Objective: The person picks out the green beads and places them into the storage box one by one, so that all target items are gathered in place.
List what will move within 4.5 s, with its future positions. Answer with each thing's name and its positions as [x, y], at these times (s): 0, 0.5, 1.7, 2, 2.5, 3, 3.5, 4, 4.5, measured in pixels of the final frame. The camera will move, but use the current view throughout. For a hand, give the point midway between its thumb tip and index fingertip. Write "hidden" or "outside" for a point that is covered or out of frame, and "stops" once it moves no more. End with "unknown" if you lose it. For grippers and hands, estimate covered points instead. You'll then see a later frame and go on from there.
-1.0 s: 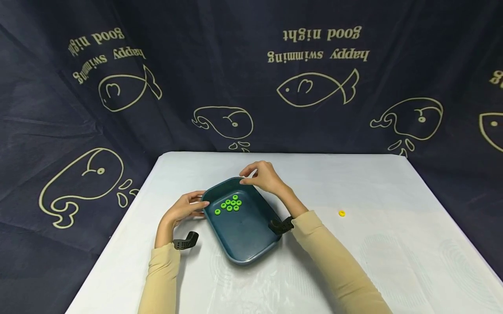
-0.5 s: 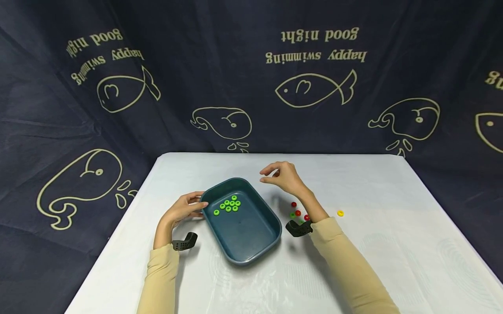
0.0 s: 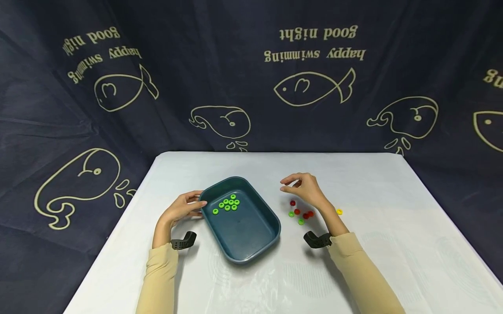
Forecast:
green ring bead: [292, 214] [292, 214] [292, 213] [295, 206] [292, 188] [260, 178] [223, 187] [215, 196] [213, 202]
right hand: [282, 187] [294, 203] [292, 215] [295, 209] [292, 191] [260, 180] [223, 188] [214, 198] [211, 204]

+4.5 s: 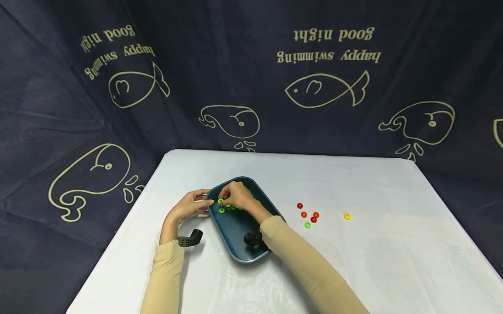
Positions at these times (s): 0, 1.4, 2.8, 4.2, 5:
right hand: [219, 203] [223, 197] [263, 181] [307, 207] [309, 227]

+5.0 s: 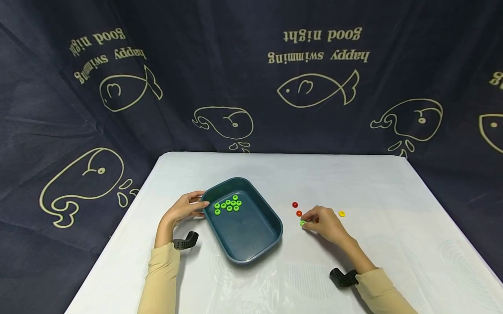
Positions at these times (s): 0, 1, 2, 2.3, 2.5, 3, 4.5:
green ring bead: [303, 222] [304, 204] [269, 182] [253, 179] [244, 180] [228, 189] [223, 212]
right hand: [304, 226] [304, 206] [268, 184] [253, 182] [243, 183] [227, 191] [222, 212]

